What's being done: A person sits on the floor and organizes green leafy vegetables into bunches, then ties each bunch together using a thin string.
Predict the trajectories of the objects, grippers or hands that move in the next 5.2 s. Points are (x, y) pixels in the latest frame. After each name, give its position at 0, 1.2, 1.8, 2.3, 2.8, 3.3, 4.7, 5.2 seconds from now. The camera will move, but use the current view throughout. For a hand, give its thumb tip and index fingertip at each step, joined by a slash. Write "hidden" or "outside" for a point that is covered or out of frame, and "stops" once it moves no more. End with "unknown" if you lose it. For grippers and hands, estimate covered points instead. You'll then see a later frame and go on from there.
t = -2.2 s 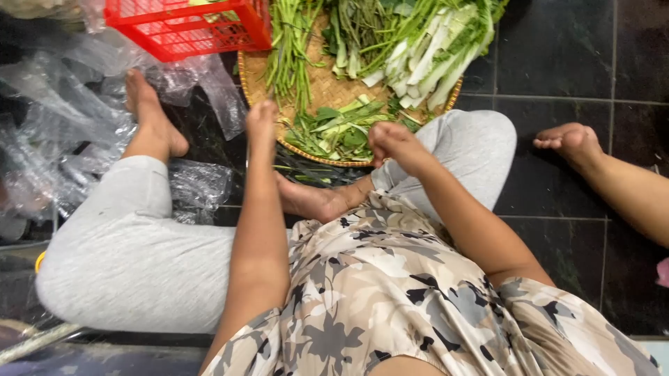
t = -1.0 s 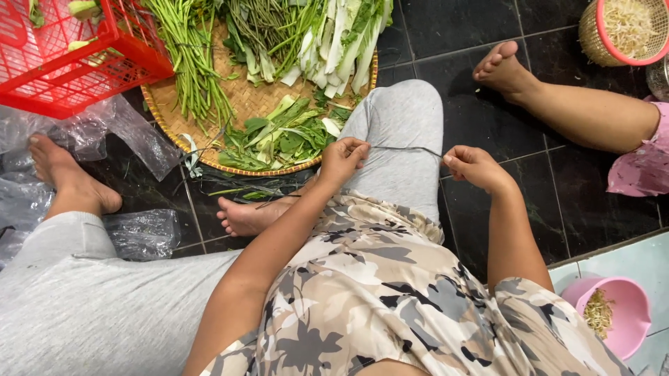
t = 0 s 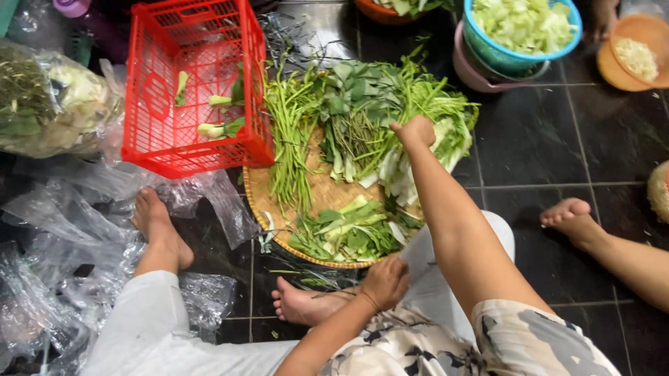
thin dark string: (426, 264) (426, 264) (426, 264) (443, 289) (458, 310) (472, 329) (480, 302) (451, 282)
bunch of green stalks: (418, 104) (439, 91) (534, 218) outside (599, 342) (532, 299) (648, 348) (534, 324)
left hand: (410, 276)/(405, 266) (402, 272)/(401, 263) (410, 267)/(407, 253) (482, 314)/(485, 283) (518, 281)/(523, 273) (464, 240)/(473, 237) (517, 277)/(511, 263) (456, 287)/(451, 285)
right hand: (388, 129)/(410, 132) (433, 107)/(428, 103) (492, 193)/(501, 193) (644, 241)/(636, 233) (493, 311)/(514, 288) (490, 339)/(494, 340) (525, 302)/(519, 305) (471, 302)/(465, 297)

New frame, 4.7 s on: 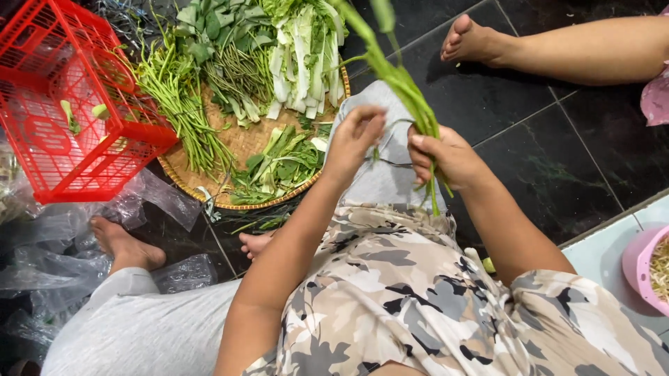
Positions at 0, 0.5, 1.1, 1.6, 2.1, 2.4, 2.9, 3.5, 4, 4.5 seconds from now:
thin dark string: (395, 163) (381, 160) (402, 162) (399, 156) (383, 150) (382, 150) (383, 150) (380, 149) (391, 146) (388, 146)
bunch of green stalks: (415, 107) (392, 149) (386, 152) (386, 149) (385, 145) (385, 147) stops
left hand: (383, 118)/(384, 109) (371, 161)/(366, 161) (395, 163)/(393, 163) (392, 153)/(393, 151) (385, 158)/(380, 148) (384, 159)/(380, 155) (376, 150)/(380, 148) stops
right hand: (411, 138)/(409, 144) (385, 166)/(387, 166) (400, 176)/(405, 177) (406, 144)/(410, 145) (384, 157)/(382, 151) (383, 154)/(385, 150) (388, 155)/(386, 159) (375, 175)/(389, 165) (395, 185)/(408, 182) (403, 204)/(417, 207)

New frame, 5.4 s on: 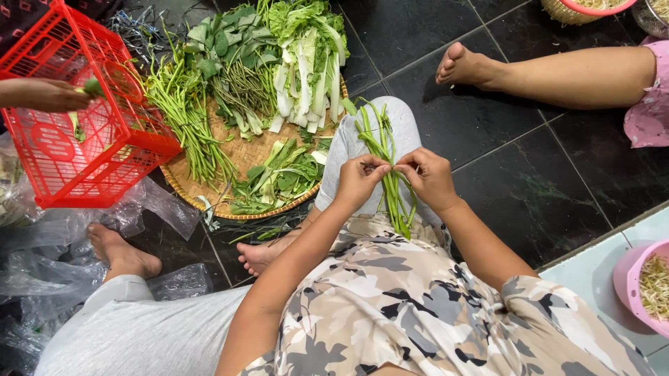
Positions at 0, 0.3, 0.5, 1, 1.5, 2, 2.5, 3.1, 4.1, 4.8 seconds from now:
thin dark string: (393, 167) (392, 172) (392, 175) (373, 178) (299, 90) hidden hidden hidden hidden hidden
bunch of green stalks: (389, 165) (392, 170) (392, 172) (393, 171) (310, 82) (200, 114) (202, 120) stops
thin dark string: hidden hidden hidden hidden hidden hidden (211, 205) (232, 188) (380, 163) (344, 172)
left hand: (390, 168)/(390, 165) (370, 177)/(367, 175) (366, 177)/(364, 178) (341, 166)/(337, 163) (336, 200)/(336, 195) (329, 202)/(326, 190) (339, 199)/(338, 200) (313, 172)/(315, 169) (342, 167)/(342, 168) (335, 172)/(338, 172)
right hand: (395, 163)/(397, 162) (417, 165)/(424, 169) (416, 172)/(420, 174) (388, 189)/(399, 177) (299, 102)/(295, 93) (186, 118)/(197, 116) (217, 182)/(210, 183) (257, 172)/(267, 176) (411, 148)/(421, 137) (264, 73)/(271, 65)

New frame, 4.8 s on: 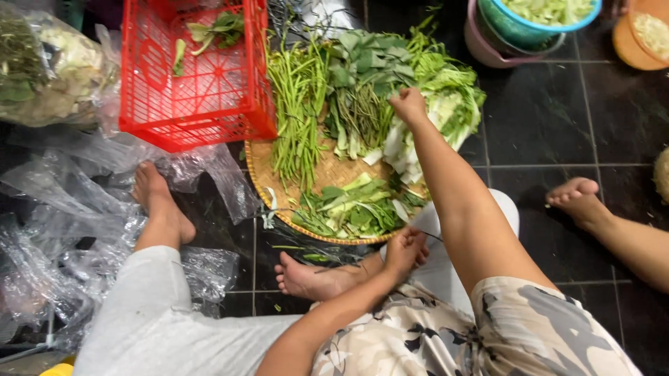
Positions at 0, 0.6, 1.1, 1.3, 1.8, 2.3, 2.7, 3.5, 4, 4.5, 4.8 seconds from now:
thin dark string: (432, 236) (429, 232) (426, 229) (423, 227) (427, 227) (432, 230) (435, 230) (433, 228) (448, 234) stops
bunch of leafy green stalks: (423, 63) (423, 63) (423, 63) (423, 63) (423, 63) (406, 84) (411, 81) (418, 72) (413, 94) stops
left hand: (424, 232)/(424, 232) (417, 240)/(415, 231) (421, 232)/(421, 230) (420, 229)/(421, 230) (422, 226)/(423, 229) (420, 228)/(421, 228) (420, 228)/(421, 227) (421, 228)/(422, 226) (414, 207)/(416, 208) (391, 97)/(376, 108) (386, 106)/(381, 107)
right hand: (390, 102)/(398, 97) (311, 113)/(340, 92) (374, 120)/(406, 114) (383, 119)/(407, 109) (374, 108)/(401, 99) (385, 94)/(394, 92) (391, 90)/(404, 87) (401, 104)/(421, 86) (399, 107)/(400, 111) (397, 107)/(399, 106) (404, 105)/(403, 107)

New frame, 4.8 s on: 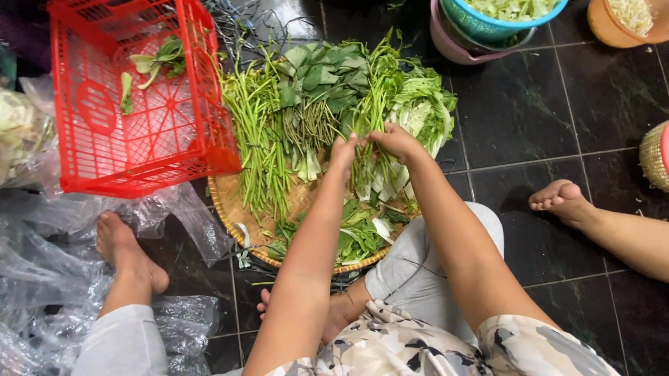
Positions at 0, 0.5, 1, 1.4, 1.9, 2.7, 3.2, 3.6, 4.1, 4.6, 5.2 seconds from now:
thin dark string: (423, 272) (423, 272) (423, 272) (423, 272) (441, 291) (471, 298) (470, 303) (465, 308) (470, 308) (463, 302) (454, 300)
bunch of leafy green stalks: (375, 115) (409, 105) (506, 130) (596, 251) (458, 274) (468, 290) (470, 296) (471, 297) (471, 299) (466, 295) (462, 290)
left hand: (353, 135)/(348, 133) (343, 143)/(329, 144) (374, 144)/(334, 129) (436, 289)/(435, 262) (438, 305)/(437, 303) (471, 317)/(476, 320) (471, 313)/(474, 309) (469, 315)/(458, 276) (469, 316)/(467, 311) (462, 310)/(464, 309) (453, 291)/(449, 288)
right hand: (370, 136)/(370, 136) (401, 118)/(400, 115) (487, 175)/(477, 151) (573, 271)/(573, 247) (451, 303)/(465, 291) (475, 284)/(486, 296) (474, 306)/(478, 301) (469, 315)/(471, 313) (482, 311)/(472, 313) (467, 304)/(468, 306) (465, 319)/(461, 308)

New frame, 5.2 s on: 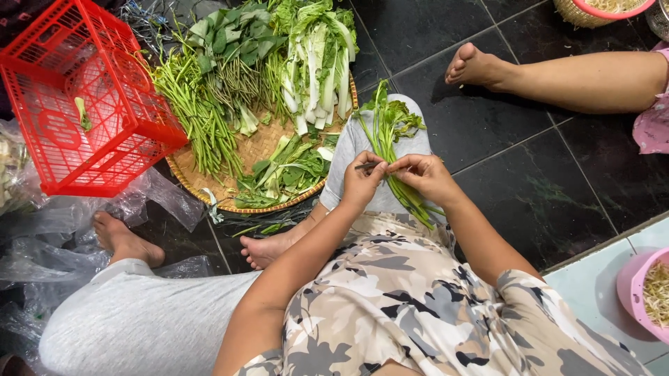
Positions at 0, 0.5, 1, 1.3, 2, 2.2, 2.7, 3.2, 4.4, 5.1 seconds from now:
thin dark string: (386, 168) (397, 164) (388, 165) (391, 157) (134, 37) (153, 69) (182, 117) stops
bunch of leafy green stalks: (390, 157) (397, 160) (400, 159) (400, 152) (108, 51) (136, 151) stops
thin dark string: hidden hidden hidden hidden hidden hidden hidden hidden (249, 171) (282, 171)
left hand: (385, 162)/(382, 162) (373, 168)/(372, 167) (344, 169)/(344, 168) (344, 208)/(340, 205) (337, 211)/(338, 206) (340, 207)/(336, 204) (340, 205)/(338, 202) (367, 212)/(363, 205) (246, 167)/(250, 169) (264, 159)/(262, 155)
right hand: (395, 177)/(388, 169) (419, 155)/(420, 156) (407, 176)/(422, 169) (402, 181)/(413, 167) (130, 75)/(143, 61) (166, 128)/(183, 113) (228, 150)/(225, 140) (277, 198)/(275, 196) (273, 181)/(276, 182) (329, 201)/(332, 202)

